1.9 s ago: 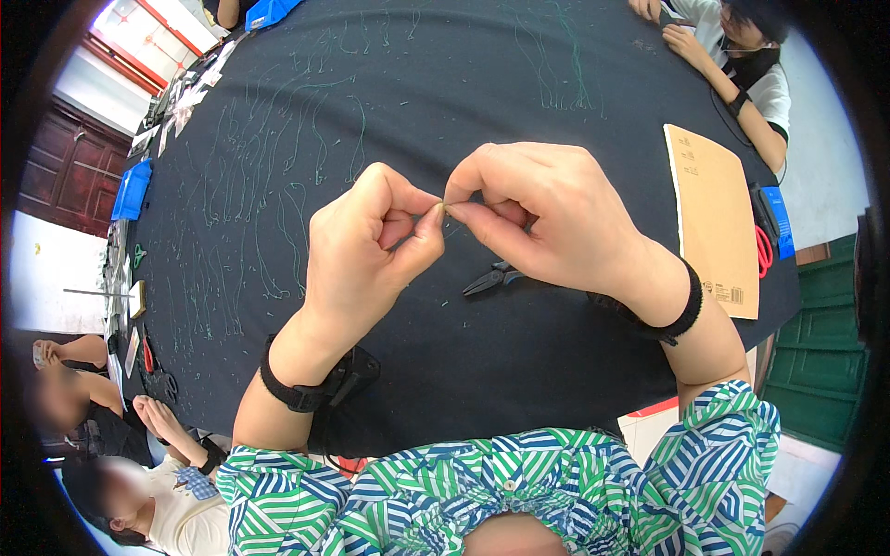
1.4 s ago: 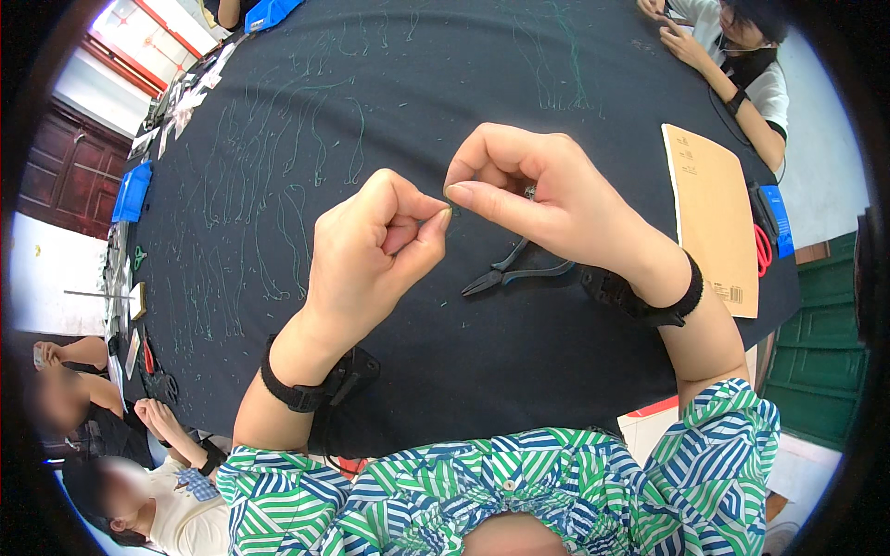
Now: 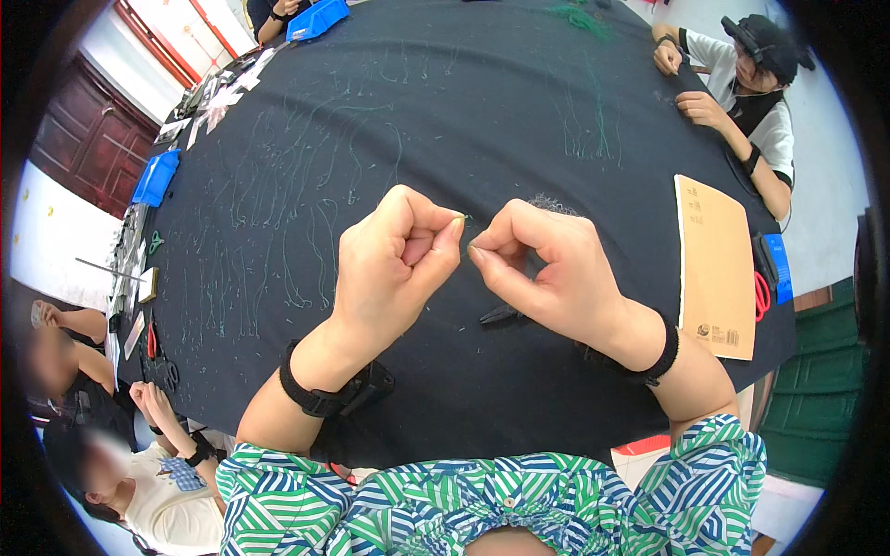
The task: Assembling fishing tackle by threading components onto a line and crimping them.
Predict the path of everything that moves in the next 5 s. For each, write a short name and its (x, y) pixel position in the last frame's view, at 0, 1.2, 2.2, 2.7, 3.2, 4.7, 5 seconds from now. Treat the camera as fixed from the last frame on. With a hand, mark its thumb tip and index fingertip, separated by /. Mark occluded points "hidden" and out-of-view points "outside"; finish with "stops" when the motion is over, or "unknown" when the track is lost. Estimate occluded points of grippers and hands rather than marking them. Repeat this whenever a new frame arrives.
green fishing line with hooks: (467, 228) (478, 215) (486, 224) (487, 230) (473, 227) stops
left hand: (455, 226)/(441, 229) (450, 225)/(439, 229) (465, 235)/(458, 229) stops
right hand: (486, 256)/(502, 255) (515, 224)/(518, 214) (519, 227)/(522, 216) (515, 235)/(521, 225) (502, 253)/(498, 229) (490, 222)/(476, 225) (474, 236)/(471, 242)

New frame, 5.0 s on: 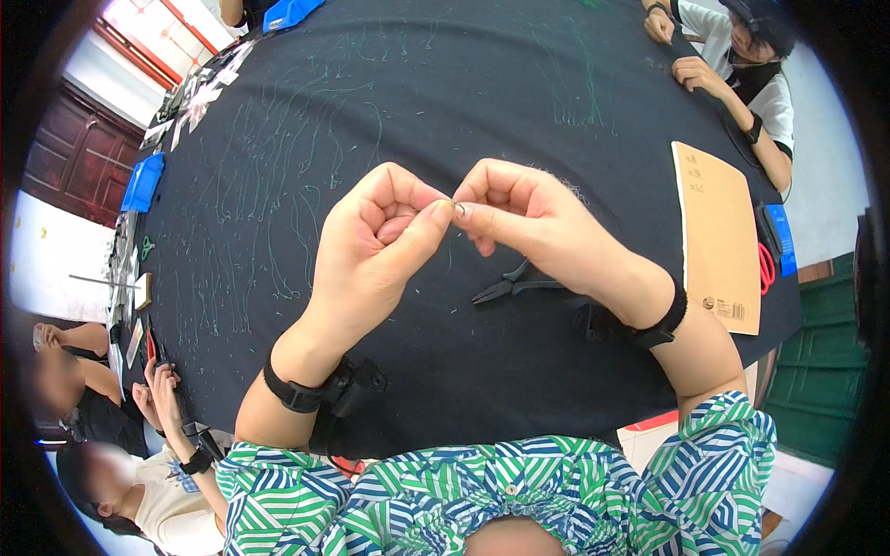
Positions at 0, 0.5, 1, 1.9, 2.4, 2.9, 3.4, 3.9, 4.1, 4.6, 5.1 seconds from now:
right hand: (459, 212)/(457, 219) (480, 220)/(489, 213) (464, 205)/(470, 207) (482, 209)/(485, 196) (470, 217)/(480, 222) (480, 207)/(483, 195) (472, 239)/(479, 231) (482, 195)/(485, 185) (478, 187)/(479, 187) (475, 234)/(483, 225) (475, 198)/(479, 198)

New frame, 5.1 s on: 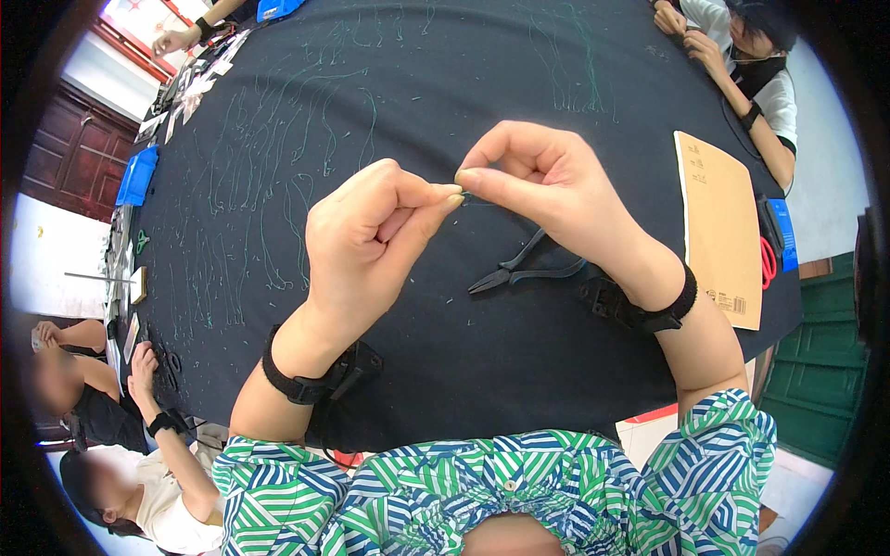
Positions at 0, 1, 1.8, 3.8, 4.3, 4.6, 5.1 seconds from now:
green fishing line with hooks: (463, 190) (466, 196) (453, 187) (430, 185) (441, 192) (444, 189) (452, 185)
left hand: (446, 205)/(437, 200) (449, 211)/(431, 209) (442, 204)/(434, 199) (411, 161)/(424, 173) (424, 170)/(434, 178) (427, 176)/(438, 184) (432, 179)/(443, 182)
right hand: (472, 184)/(476, 183) (475, 183)/(478, 174) (474, 194)/(482, 186) (455, 221)/(466, 207) (460, 228)/(469, 217) (468, 209)/(481, 203) (477, 193)/(484, 185)

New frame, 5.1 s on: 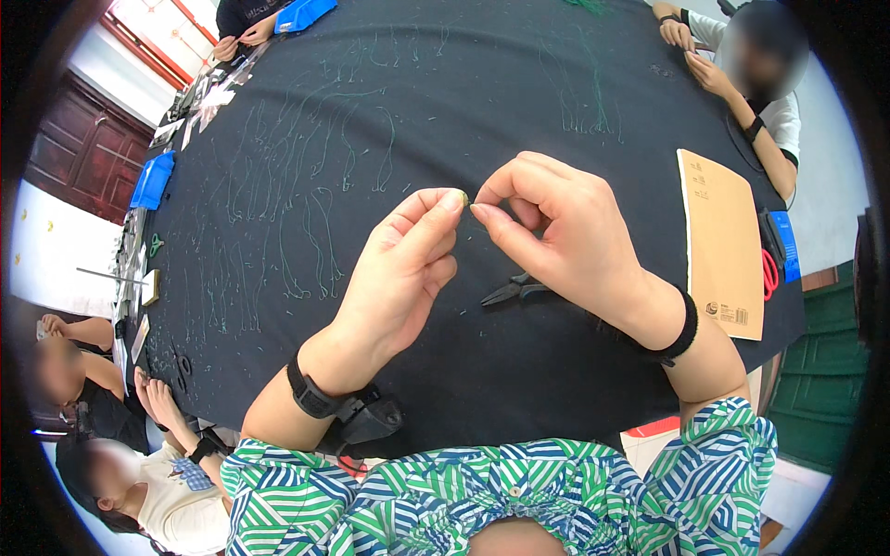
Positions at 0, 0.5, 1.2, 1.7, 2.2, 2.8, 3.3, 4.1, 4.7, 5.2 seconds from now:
green fishing line with hooks: (469, 203) (474, 202) (454, 241) (463, 234) (467, 207) (471, 208) (468, 206) (471, 209) (450, 231) (426, 233)
left hand: (450, 197)/(461, 200) (455, 198)/(472, 202) (431, 188)/(446, 192) (445, 192)/(457, 199) (452, 198)/(456, 204) (464, 210)/(460, 211) (455, 202)/(455, 206) (454, 207)/(452, 211) (438, 185)/(443, 191) (398, 167)/(414, 171)
right hand: (492, 211)/(498, 203) (495, 201)/(501, 195) (479, 334)/(486, 325) (480, 327)/(489, 316) (488, 207)/(493, 210) (478, 210)/(483, 219) (487, 198)/(477, 211) (490, 202)/(496, 221) (468, 236)/(460, 226) (456, 296)/(469, 290)

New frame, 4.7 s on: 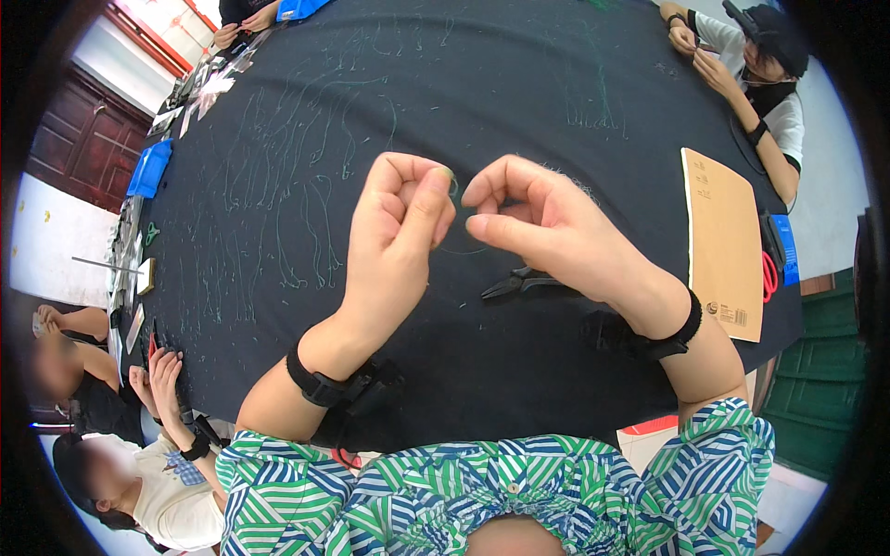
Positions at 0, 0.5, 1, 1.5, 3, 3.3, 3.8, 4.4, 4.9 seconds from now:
green fishing line with hooks: (458, 222) (433, 223) (439, 168) (428, 162) (425, 160) (428, 154) (487, 90) (395, 139) (477, 174)
blue-handled needle-nose pliers: (521, 281) (521, 281) (521, 281) (529, 279) (491, 174) (494, 169) (661, 91) (625, 118) (500, 284)
left hand: (446, 175)/(450, 182) (406, 156)/(422, 160) (424, 160)/(431, 174) (415, 157)/(419, 171) (420, 163)/(416, 170) (416, 164)/(416, 169) (380, 139)/(382, 145) (372, 138)/(377, 145) (427, 165)/(425, 168)
right hand: (476, 228)/(467, 218) (461, 289)/(474, 283) (557, 275)/(560, 233) (570, 283)/(568, 265) (538, 226)/(557, 206) (532, 227)/(552, 206) (678, 120)/(691, 117) (648, 155)/(660, 141) (538, 298)/(544, 282)

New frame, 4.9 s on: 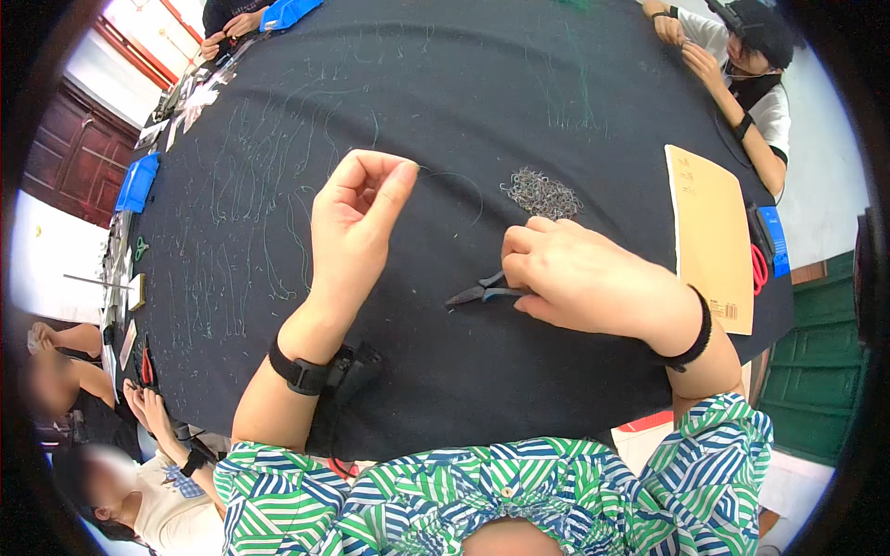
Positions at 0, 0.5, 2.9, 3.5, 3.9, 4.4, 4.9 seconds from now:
green fishing line with hooks: (462, 181) (459, 188) (514, 218) (531, 238) (530, 237) (533, 229) (489, 226)
left hand: (411, 173)/(410, 176) (448, 213)/(450, 195) (497, 239)/(505, 246) (506, 262)/(506, 266) (505, 259)/(503, 262) (492, 254)/(486, 254) (470, 236)/(467, 232)
right hand: (527, 302)/(533, 286) (499, 220)/(490, 204) unknown

